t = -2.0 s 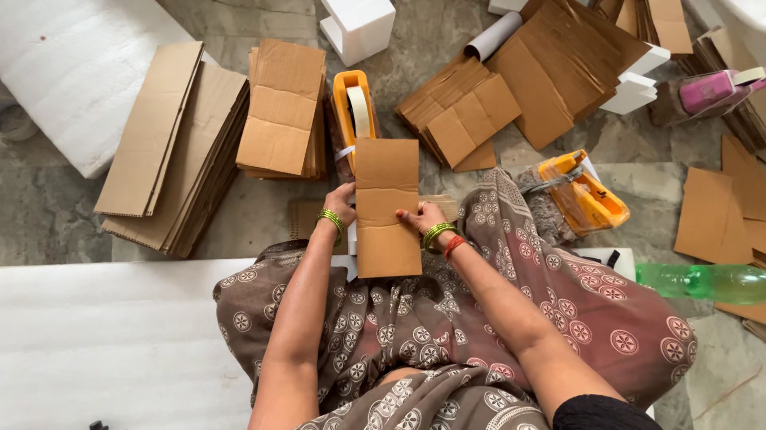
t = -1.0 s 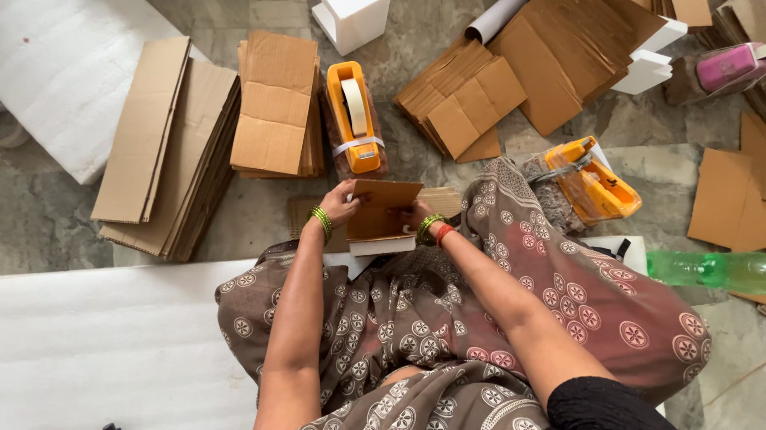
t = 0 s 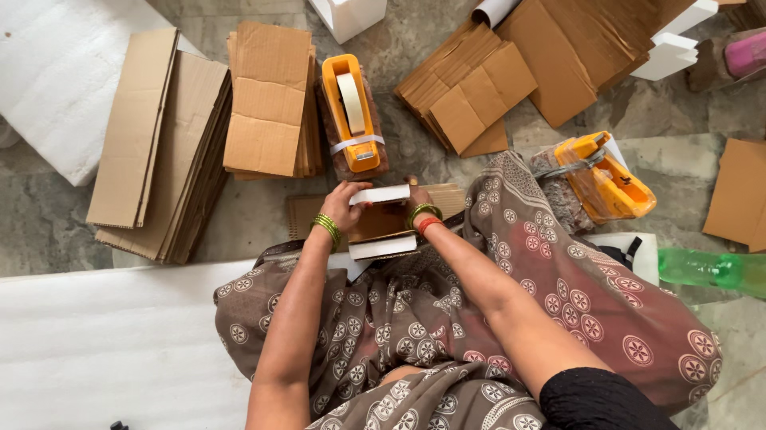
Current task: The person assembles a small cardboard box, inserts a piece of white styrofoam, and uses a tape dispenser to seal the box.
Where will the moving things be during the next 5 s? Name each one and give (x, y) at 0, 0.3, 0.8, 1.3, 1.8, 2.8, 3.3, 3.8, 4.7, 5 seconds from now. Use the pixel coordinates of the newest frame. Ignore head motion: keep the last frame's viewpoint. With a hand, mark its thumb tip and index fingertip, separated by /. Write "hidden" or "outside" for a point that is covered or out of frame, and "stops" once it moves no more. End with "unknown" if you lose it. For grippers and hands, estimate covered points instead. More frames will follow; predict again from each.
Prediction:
U-shaped white styrofoam block: (382, 222) (374, 221) (363, 237) (360, 241) (343, 246) (344, 238) (369, 232) (375, 240) (368, 252) (369, 252)
right hand: (407, 182)/(405, 184) (407, 210)/(416, 211) (387, 248)/(374, 240) (392, 247)/(374, 231) (385, 248)/(378, 230) (397, 213)/(398, 213) (389, 211)/(398, 199) (399, 176)/(410, 166) (386, 167)/(399, 165) (365, 144)/(377, 149)

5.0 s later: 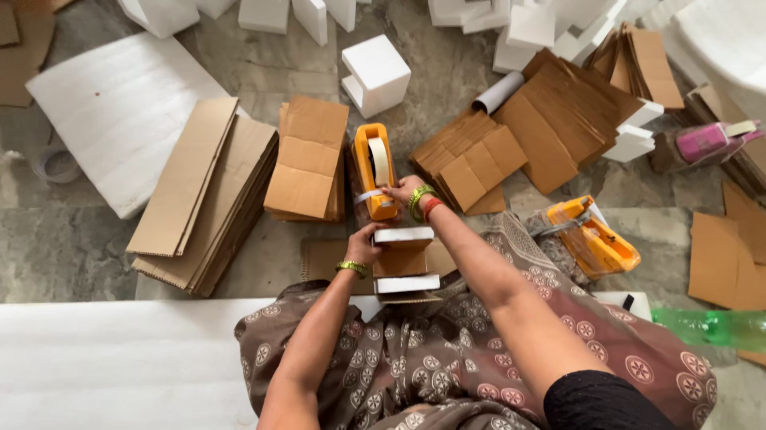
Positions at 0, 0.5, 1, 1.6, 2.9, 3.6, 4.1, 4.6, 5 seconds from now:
creased brown cardboard piece: (401, 259) (394, 261) (398, 263) (403, 266) (421, 247) (410, 244) (408, 246) (397, 248) (400, 250)
U-shaped white styrofoam block: (405, 260) (408, 260) (406, 261) (405, 266) (421, 250) (410, 246) (407, 247) (397, 248) (400, 251)
left hand: (387, 246)/(387, 226) (384, 244)/(391, 227) (395, 247)/(392, 227) (390, 251)/(388, 235) (400, 243)/(373, 244) (386, 232)/(396, 210) (389, 223)/(409, 210) (377, 230)/(395, 213) (376, 230)/(395, 215)
right hand: (383, 189)/(392, 194) (402, 256)/(403, 261) (400, 253)/(398, 249) (383, 212)/(389, 218) (433, 240)/(434, 217) (447, 221)/(447, 215) (432, 230)/(428, 202) (413, 233)/(424, 198) (401, 212)/(408, 180)

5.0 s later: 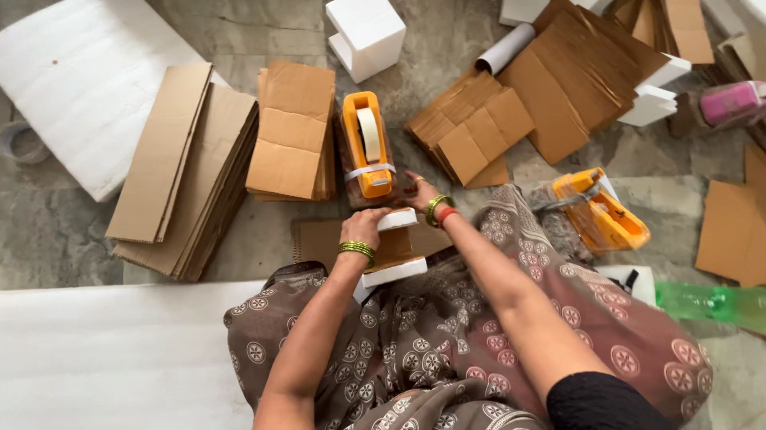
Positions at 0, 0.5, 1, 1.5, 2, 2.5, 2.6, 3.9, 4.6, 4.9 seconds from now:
left hand: (368, 224)/(389, 209) (359, 224)/(382, 210) (366, 218)/(385, 205) (365, 218)/(384, 202) (364, 219)/(380, 202) (360, 222)/(379, 205) (361, 221)/(380, 203) (383, 228)/(383, 208) (384, 227)/(392, 205) (391, 226)/(389, 209)
right hand: (397, 203)/(407, 169) (391, 201)/(402, 158) (409, 166)/(410, 160) (394, 167)/(397, 175) (398, 231)/(399, 231) (396, 219)/(411, 212) (402, 204)/(409, 196) (382, 151)/(393, 162) (391, 235)/(392, 232) (392, 230)/(395, 221)

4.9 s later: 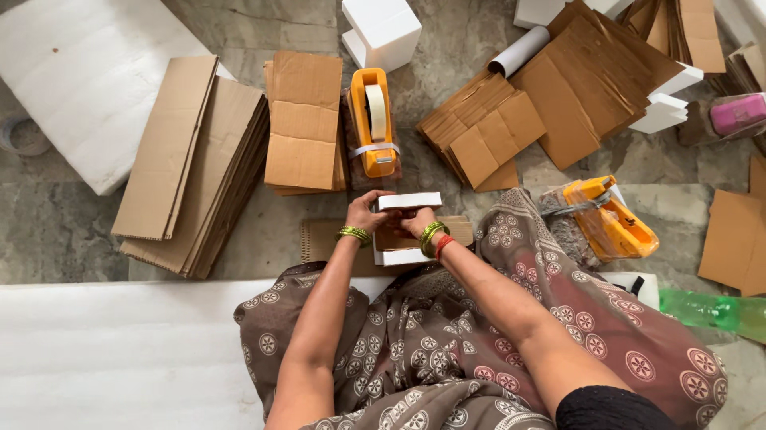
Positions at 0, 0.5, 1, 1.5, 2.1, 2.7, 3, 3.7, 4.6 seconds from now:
creased brown cardboard piece: (397, 234) (406, 229) (407, 231) (412, 222) (399, 220) (401, 215) (401, 211) (401, 218) (403, 239)
U-shaped white styrofoam block: (405, 229) (408, 231) (408, 232) (412, 227) (399, 210) (401, 205) (405, 205) (404, 213) (405, 231)
left hand: (394, 214)/(391, 196) (389, 217)/(383, 197) (392, 220)/(385, 194) (389, 217)/(381, 196) (382, 201)/(382, 182) (383, 193)/(383, 176) (385, 196)/(383, 178) (384, 201)/(383, 185) (389, 219)/(388, 206)
right hand: (394, 218)/(396, 209) (382, 168)/(384, 173) (384, 194)/(393, 184) (428, 213)/(419, 189) (387, 137)/(391, 137) (413, 210)/(407, 214) (411, 217)/(407, 211) (398, 253)/(394, 251) (387, 191)/(403, 187)

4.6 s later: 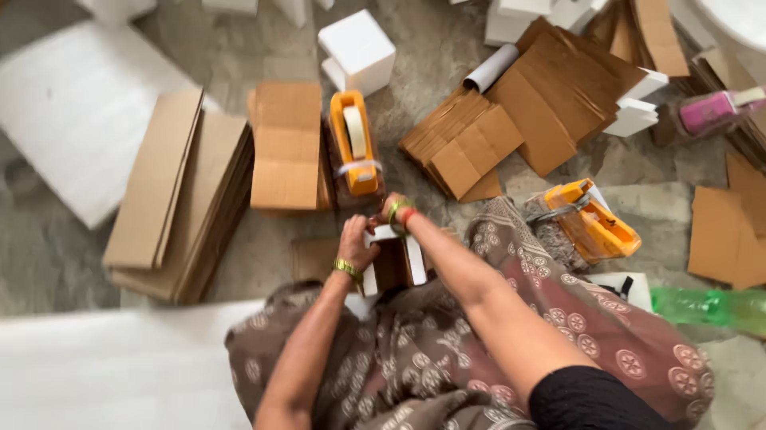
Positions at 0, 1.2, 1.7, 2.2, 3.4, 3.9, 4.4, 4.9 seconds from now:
U-shaped white styrofoam block: (358, 53) (358, 53) (358, 53) (335, 35) (397, 197) (407, 211) (370, 222) (370, 226)
long flat cardboard strip: (373, 260) (373, 260) (373, 260) (373, 260) (373, 260) (360, 236) (371, 230) (359, 234)
left hand: (373, 242)/(370, 230) (272, 226)/(270, 222) (322, 213)/(320, 215) (320, 239)/(323, 235) (312, 244)/(306, 244) (305, 223)/(303, 219) (310, 221)/(306, 220) (361, 232)/(331, 202)
right hand: (373, 213)/(389, 207) (346, 153)/(326, 138) (331, 54)/(315, 28) (337, 71)/(330, 22) (414, 193)/(431, 163) (428, 211)/(451, 200) (393, 224)/(406, 206) (416, 203)/(414, 201)

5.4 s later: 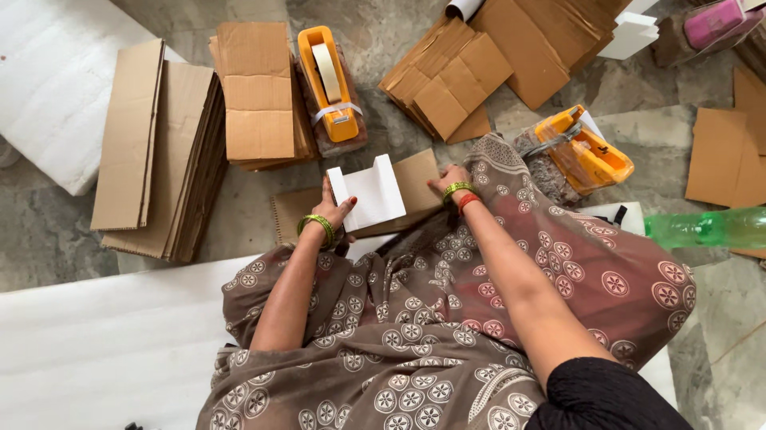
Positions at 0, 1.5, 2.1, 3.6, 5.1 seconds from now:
creased brown cardboard piece: (463, 85) (463, 85) (463, 89) (472, 85) (362, 207)
left hand: (354, 201)/(322, 175) (364, 197)/(343, 167) (358, 200)/(344, 171) (353, 197)/(340, 168) (345, 183)/(346, 170)
right hand: (426, 182)/(442, 174) (385, 236)/(372, 209) (437, 82)/(487, 86) (449, 95)/(498, 80) (386, 183)/(373, 193)

